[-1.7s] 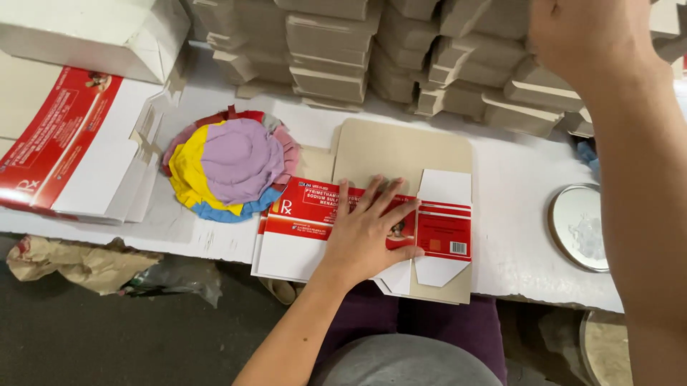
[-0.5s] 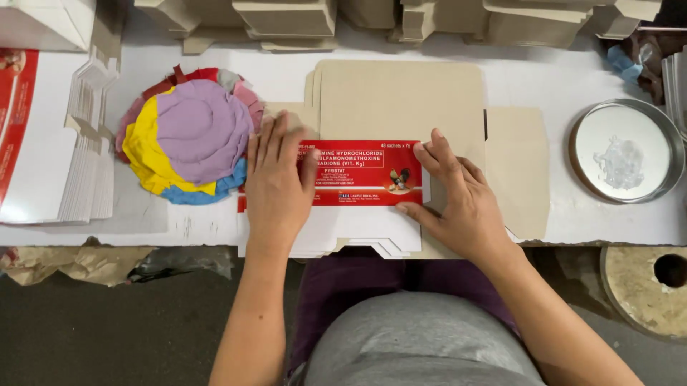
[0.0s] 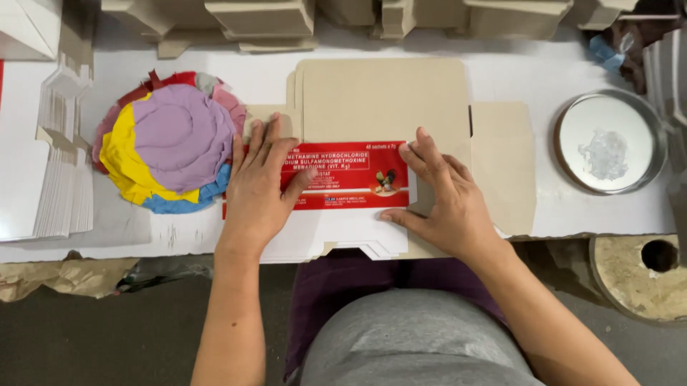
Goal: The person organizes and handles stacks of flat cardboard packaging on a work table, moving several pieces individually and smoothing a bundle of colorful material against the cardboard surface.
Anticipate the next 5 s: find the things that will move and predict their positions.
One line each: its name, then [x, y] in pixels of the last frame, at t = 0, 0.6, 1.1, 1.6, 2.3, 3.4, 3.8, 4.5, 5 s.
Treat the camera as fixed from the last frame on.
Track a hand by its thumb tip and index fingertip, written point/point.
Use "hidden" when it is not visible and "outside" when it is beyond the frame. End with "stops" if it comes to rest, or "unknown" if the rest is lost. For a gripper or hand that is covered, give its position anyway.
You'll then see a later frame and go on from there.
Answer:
red and white flat carton: [360, 161] [349, 153] [349, 153] [349, 153] [349, 153] [354, 150] [349, 148] stops
left hand: [313, 171]/[294, 146] [391, 149]/[382, 124] [392, 143]/[382, 123] [390, 143]/[381, 129] [386, 143]/[378, 129] [385, 142]/[382, 127] [384, 145]/[380, 130] [392, 149]/[380, 132] [395, 147]/[379, 130]
right hand: [383, 221]/[425, 131] [535, 171]/[618, 123] [573, 172]/[626, 136] [429, 159]/[414, 137] [431, 202]/[405, 180] [486, 213]/[544, 159] [427, 204]/[473, 131] [383, 222]/[421, 116] [380, 220]/[421, 117]

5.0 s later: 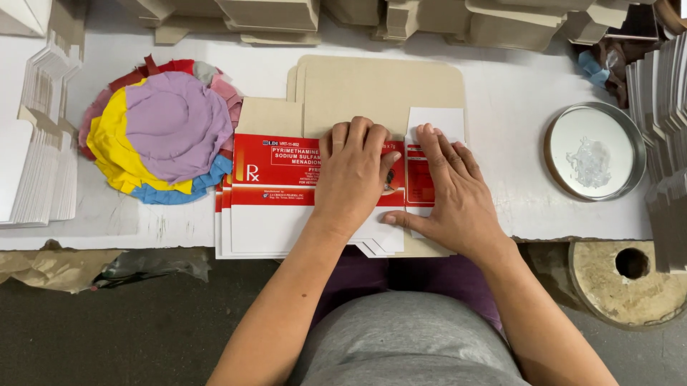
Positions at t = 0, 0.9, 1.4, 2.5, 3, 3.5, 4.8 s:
multicolored cloth pad: [161, 132] [220, 137] [348, 186] [162, 151] stops
red and white flat carton: [349, 157] [348, 171] [348, 171] [348, 171] [348, 171] [348, 171] hidden
left hand: [400, 157]/[384, 139] [225, 99]/[207, 94] [416, 190]/[405, 172] [320, 177]/[307, 136] [401, 205]/[395, 161] [411, 231]/[397, 158] [289, 145]/[282, 132]
right hand: [382, 229]/[428, 128] [421, 191]/[438, 136] [423, 194]/[456, 134] [387, 222]/[445, 135] [383, 228]/[435, 139] outside [384, 214]/[425, 131]

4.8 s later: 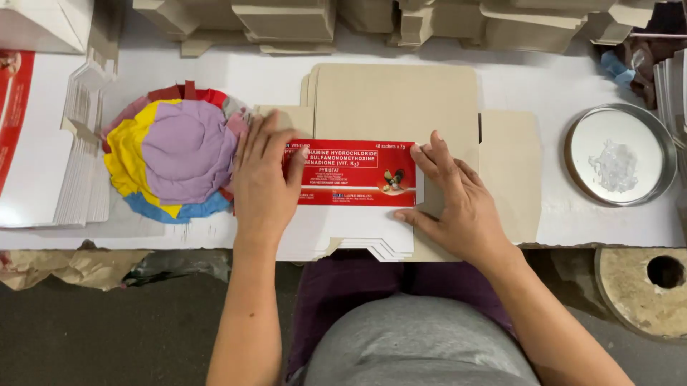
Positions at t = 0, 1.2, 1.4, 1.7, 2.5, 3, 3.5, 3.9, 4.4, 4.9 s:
left hand: [298, 148]/[291, 135] [407, 153]/[394, 130] [403, 152]/[392, 127] [405, 148]/[398, 126] [404, 149]/[396, 127] [401, 147]/[396, 130] [401, 147]/[396, 131] [401, 147]/[398, 128] [401, 153]/[397, 133] [403, 152]/[397, 134]
right hand: [396, 217]/[439, 132] [560, 181]/[636, 137] [578, 184]/[626, 143] [577, 180]/[627, 140] [437, 161]/[421, 136] [443, 211]/[422, 190] [444, 222]/[420, 196] [495, 206]/[542, 159] [551, 191]/[636, 138] [430, 185]/[443, 131]

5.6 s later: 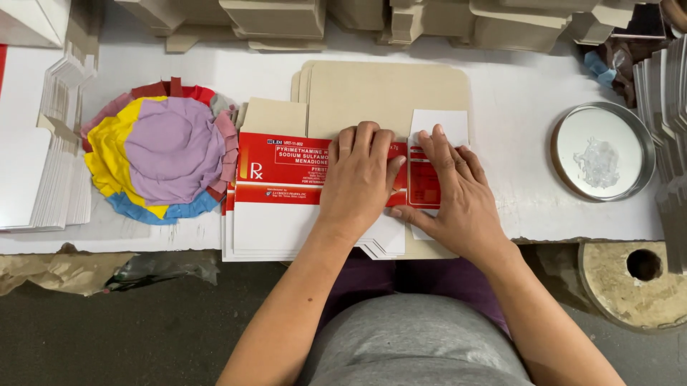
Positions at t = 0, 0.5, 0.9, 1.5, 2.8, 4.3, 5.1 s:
multicolored cloth pad: [161, 151] [152, 169] [350, 170] [300, 178] [170, 144] stops
left hand: [404, 160]/[390, 139] [188, 136]/[173, 119] [394, 179]/[401, 145] [335, 218]/[359, 208] [417, 219]/[407, 158] [304, 145]/[291, 128] [398, 144]/[395, 122]
right hand: [389, 220]/[439, 128] [423, 192]/[436, 140] [425, 192]/[446, 135] [427, 193]/[443, 139] outside [387, 225]/[432, 120] [423, 205]/[480, 125]

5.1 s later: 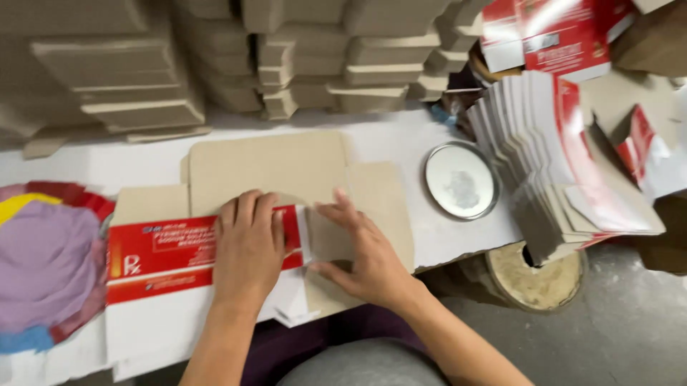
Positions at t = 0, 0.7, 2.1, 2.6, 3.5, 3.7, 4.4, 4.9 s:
multicolored cloth pad: [43, 263] [43, 263] [43, 263] [43, 263] [43, 263] [43, 263] [10, 266] [273, 254]
left hand: [284, 218]/[277, 199] [281, 219]/[269, 202] [276, 214]/[267, 205] [274, 225]/[267, 204] [279, 216]/[271, 206] [279, 215]/[269, 204] [78, 238]/[37, 215] [301, 242]/[289, 220]
right hand: [317, 271]/[346, 193] [446, 215]/[469, 188] [329, 279]/[296, 259] [414, 239]/[432, 199] [290, 270]/[302, 195] [283, 297]/[303, 196] [307, 248]/[306, 199] [315, 253]/[319, 198]

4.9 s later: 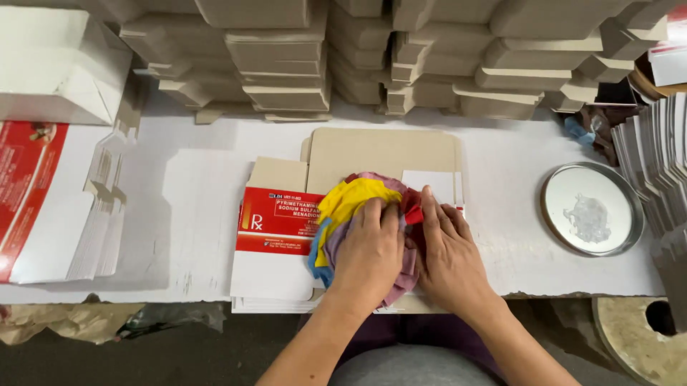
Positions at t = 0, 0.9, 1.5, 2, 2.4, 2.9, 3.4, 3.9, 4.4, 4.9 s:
multicolored cloth pad: [365, 234] [286, 260] [184, 212] stops
red and white flat carton: hidden hidden hidden hidden [348, 220] [353, 208] [356, 207] [359, 206] [362, 209] [355, 213]
left hand: [400, 227]/[391, 204] [300, 266]/[304, 247] [396, 247]/[394, 206] [406, 268]/[395, 207] [381, 246]/[365, 192] [222, 182]/[224, 161] [312, 204]/[296, 187] [321, 214]/[300, 190] [308, 206]/[271, 167] [388, 206]/[384, 182]
right hand: [412, 240]/[428, 188] [408, 237]/[423, 185] [408, 237]/[423, 167] outside [416, 299]/[413, 265] [386, 266]/[420, 187] [386, 271]/[420, 183] [386, 277]/[422, 186] [389, 278]/[428, 185] [392, 276]/[430, 187]

